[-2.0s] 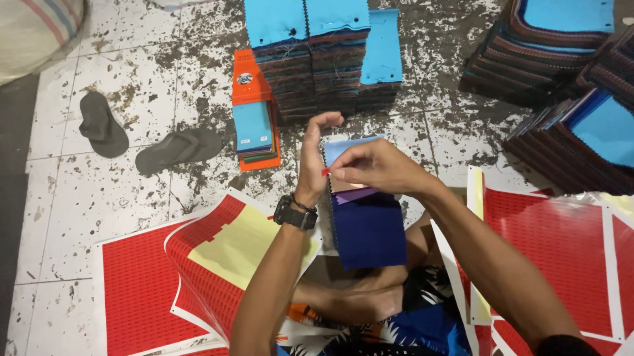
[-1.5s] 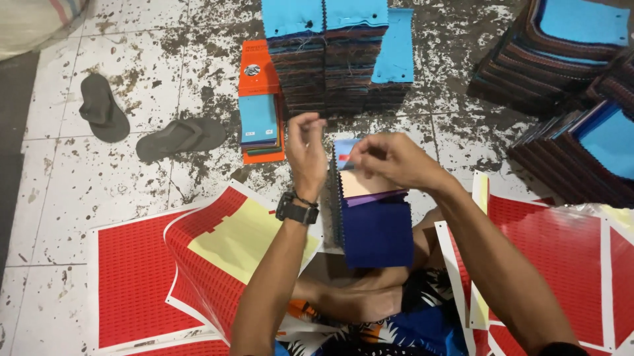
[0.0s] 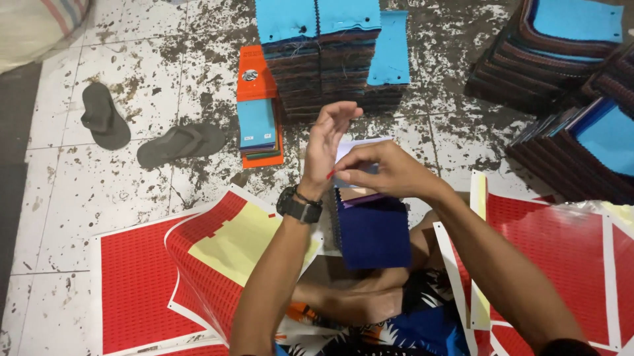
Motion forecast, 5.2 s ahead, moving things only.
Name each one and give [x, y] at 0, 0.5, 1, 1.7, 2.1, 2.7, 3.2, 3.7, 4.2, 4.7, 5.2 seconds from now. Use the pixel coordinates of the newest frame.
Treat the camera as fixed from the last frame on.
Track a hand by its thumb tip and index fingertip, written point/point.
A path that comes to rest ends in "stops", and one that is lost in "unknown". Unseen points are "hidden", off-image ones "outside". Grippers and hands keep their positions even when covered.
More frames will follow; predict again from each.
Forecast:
stack of fabric swatches: [371, 204] [371, 204] [371, 204] [369, 203] [371, 204] [369, 206] [370, 204] [358, 206] [347, 195] stops
red sticker sheet: [547, 262] [547, 262] [547, 262] [547, 262] [547, 262] [547, 262] [547, 262] [547, 262] [547, 262] [540, 251] [537, 250]
small red sticker: [330, 174] [344, 150] [339, 151] hidden hidden hidden hidden hidden hidden hidden hidden
left hand: [329, 118]/[352, 99] [311, 135]/[317, 131] [324, 156]/[334, 153] [317, 153]/[333, 145] [327, 160]/[342, 159] [330, 163]/[341, 158] [329, 164]/[337, 157] [328, 171]/[320, 144] [488, 262]/[505, 270] [488, 277]/[496, 251] [493, 279]/[490, 255]
right hand: [340, 177]/[335, 173] [354, 155]/[351, 158] [347, 156]/[346, 158] [371, 165]/[369, 165] [378, 198]/[362, 176] [376, 192]/[371, 184] [371, 269]/[374, 244] [400, 192]/[398, 163] [516, 251]/[510, 242] [476, 266]/[488, 262] [482, 268]/[488, 268]

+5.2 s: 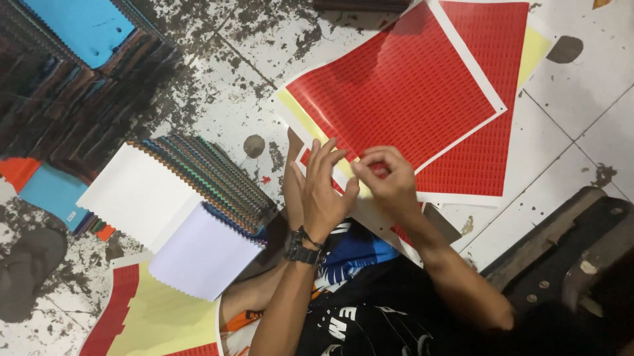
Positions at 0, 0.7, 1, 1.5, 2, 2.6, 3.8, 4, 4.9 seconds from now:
left hand: [359, 179]/[348, 153] [350, 181]/[337, 149] [356, 175]/[319, 144] [349, 175]/[338, 136] [351, 175]/[339, 134] [353, 175]/[336, 129] [346, 173]/[324, 132] [347, 176]/[324, 132] [347, 173]/[317, 137]
right hand: [352, 167]/[359, 162] [348, 166]/[352, 163] [358, 176]/[356, 164] [343, 162]/[353, 149] [343, 162]/[355, 153] [345, 161]/[356, 153] [344, 160]/[350, 149] [347, 157]/[348, 154] [346, 163]/[345, 160]

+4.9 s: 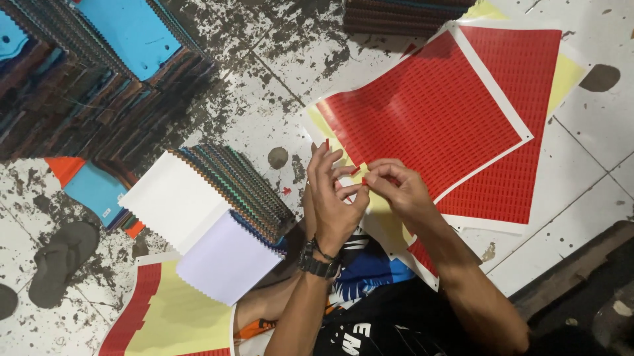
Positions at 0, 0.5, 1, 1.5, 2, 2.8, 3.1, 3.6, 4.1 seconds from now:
small red sticker: hidden hidden hidden hidden hidden [251, 249] [160, 282] [142, 208] [147, 195]
left hand: [367, 189]/[340, 152] [324, 164]/[308, 142] [344, 167]/[311, 139] [356, 185]/[326, 146] [353, 177]/[312, 149] [208, 263]/[262, 242] [102, 315]/[157, 290] [128, 261]/[126, 240] [152, 228]/[137, 209]
right hand: [366, 179]/[366, 176] [359, 203]/[360, 199] [364, 173]/[377, 153] [356, 168]/[363, 162] [358, 177]/[367, 168] [304, 196]/[299, 187] [186, 266]/[185, 257] [155, 206]/[159, 203] [162, 193]/[163, 187]

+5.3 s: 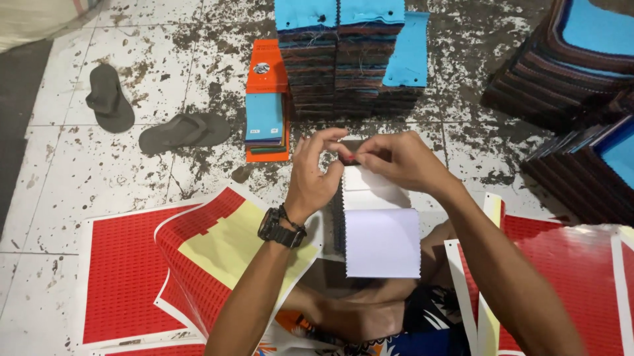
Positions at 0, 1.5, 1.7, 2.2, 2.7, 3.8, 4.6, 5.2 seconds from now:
small red sticker: hidden [342, 140] [350, 149] [352, 148] [351, 149] [357, 150] hidden hidden
small red sticker: hidden [344, 155] [351, 164] hidden hidden hidden [339, 154] [331, 147]
left hand: [336, 166]/[347, 135] [325, 154]/[326, 116] [332, 160]/[338, 124] [315, 159]/[337, 151] [327, 154]/[344, 153] [329, 143]/[332, 140] [321, 148]/[332, 139] [334, 153]/[340, 138]
right hand: [360, 162]/[357, 159] [364, 174]/[358, 162] [360, 159]/[357, 154] [359, 156]/[356, 157] [372, 149]/[365, 131] [379, 157]/[378, 153] [367, 197]/[361, 188] [356, 159]/[354, 158]

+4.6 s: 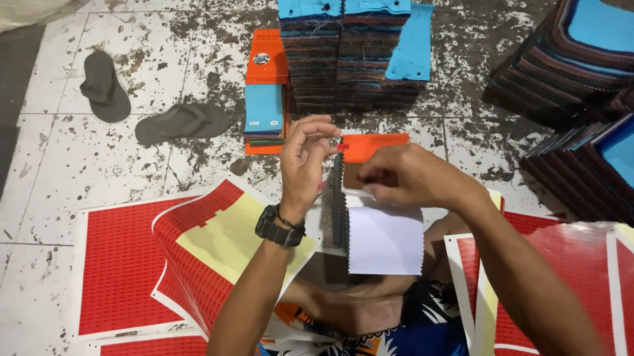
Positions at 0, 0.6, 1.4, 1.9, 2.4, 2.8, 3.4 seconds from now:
small red sticker: [342, 147] [334, 140] [355, 146] [357, 142] hidden hidden hidden
small red sticker: [321, 186] hidden hidden hidden hidden [325, 175] [354, 154]
left hand: [324, 141]/[334, 131] [337, 147]/[342, 131] [324, 153]/[339, 144] [334, 154]/[348, 148] [314, 137]/[320, 115] [329, 140]/[337, 116] [311, 123]/[316, 109]
right hand: [369, 191]/[363, 182] [358, 152]/[356, 152] [364, 146]/[362, 148] [365, 154]/[361, 150] [371, 142]/[378, 146] [362, 176]/[356, 167] [365, 162]/[361, 162]

